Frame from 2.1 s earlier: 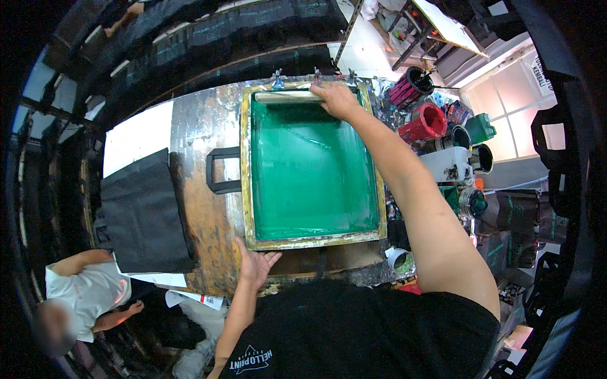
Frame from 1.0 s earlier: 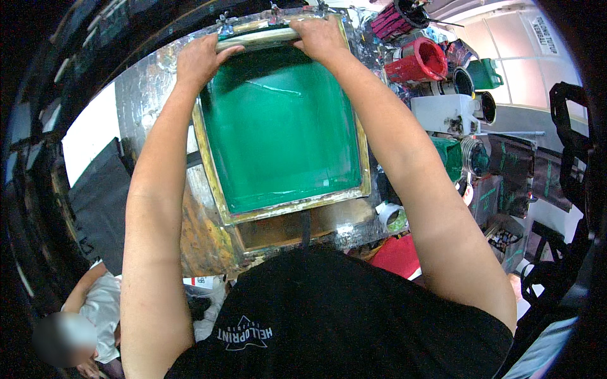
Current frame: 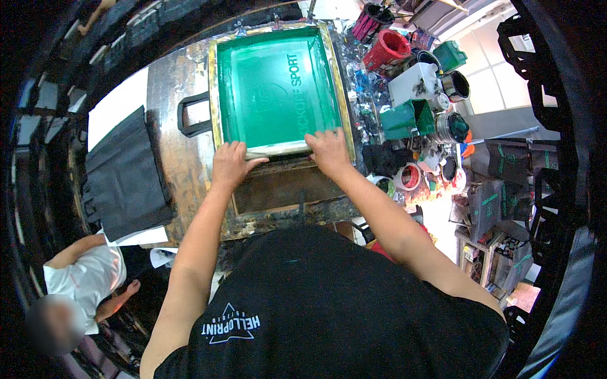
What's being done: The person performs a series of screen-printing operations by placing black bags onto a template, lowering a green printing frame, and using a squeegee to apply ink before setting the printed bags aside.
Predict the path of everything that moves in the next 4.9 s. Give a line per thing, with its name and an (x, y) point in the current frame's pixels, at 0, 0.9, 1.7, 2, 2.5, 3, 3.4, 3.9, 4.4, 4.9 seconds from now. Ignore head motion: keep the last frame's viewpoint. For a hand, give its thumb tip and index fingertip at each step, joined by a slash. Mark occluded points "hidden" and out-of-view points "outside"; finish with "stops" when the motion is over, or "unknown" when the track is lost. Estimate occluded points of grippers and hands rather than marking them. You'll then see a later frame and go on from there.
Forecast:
wooden squeegee: (281, 150) (282, 155) (242, 3) outside outside outside outside (245, 2) outside outside
green screen-printing frame: (279, 94) (277, 97) (265, 29) (264, 15) (261, 19) (261, 25) (261, 26) (263, 28) (261, 24) (264, 20)
black tote bag: (193, 115) (193, 115) (193, 115) (279, 87) (248, 106) (164, 181) (104, 327) stops
left hand: (264, 160)/(241, 153) (241, 185)/(218, 163) (208, 121)/(183, 123) (238, 144)/(218, 147) (174, 144)/(171, 142) (97, 229)/(90, 237) unknown
right hand: (312, 153)/(309, 139) (314, 163)/(307, 147) outside outside outside outside outside outside outside outside

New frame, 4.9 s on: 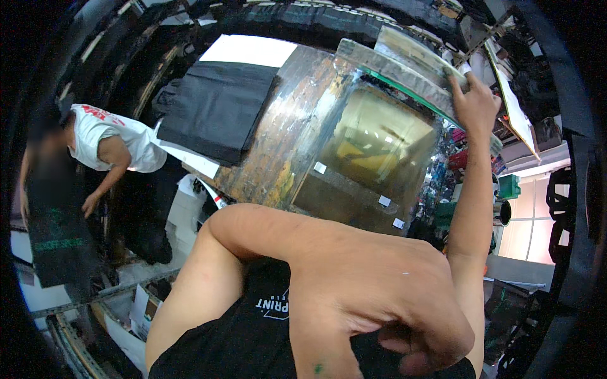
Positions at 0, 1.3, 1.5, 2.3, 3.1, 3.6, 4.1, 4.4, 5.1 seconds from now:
wooden squeegee: (427, 61) (433, 59) (432, 60) (432, 64) (428, 70) (390, 127) (377, 152) (361, 168) (385, 102)
green screen-printing frame: (413, 84) (417, 84) (417, 84) (420, 85) (417, 89) (385, 122) (381, 139) (381, 140) (377, 146)
black tote bag: (216, 110) (216, 110) (227, 94) hidden (371, 146) (312, 108) stops
left hand: outside/(383, 370) (231, 137)/(226, 130) (216, 118)/(215, 119) unknown
right hand: (450, 77)/(468, 75) (458, 76)/(474, 74) (445, 70)/(463, 74) (451, 63)/(467, 81) (446, 68)/(464, 86) (417, 143)/(422, 121) (390, 173)/(399, 156) (378, 187)/(386, 169) (400, 118)/(404, 102)

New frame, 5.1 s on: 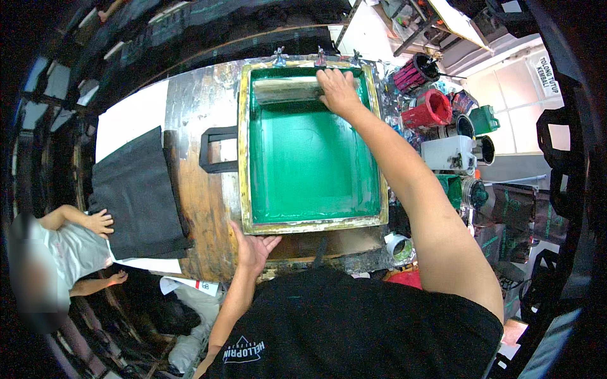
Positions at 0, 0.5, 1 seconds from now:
wooden squeegee: (296, 89) (295, 75) (308, 80)
left hand: (229, 221)/(259, 215) (255, 171)/(251, 179) (296, 88)/(271, 83)
right hand: (322, 97)/(319, 77) (324, 75)/(319, 63) (333, 86)/(331, 76)

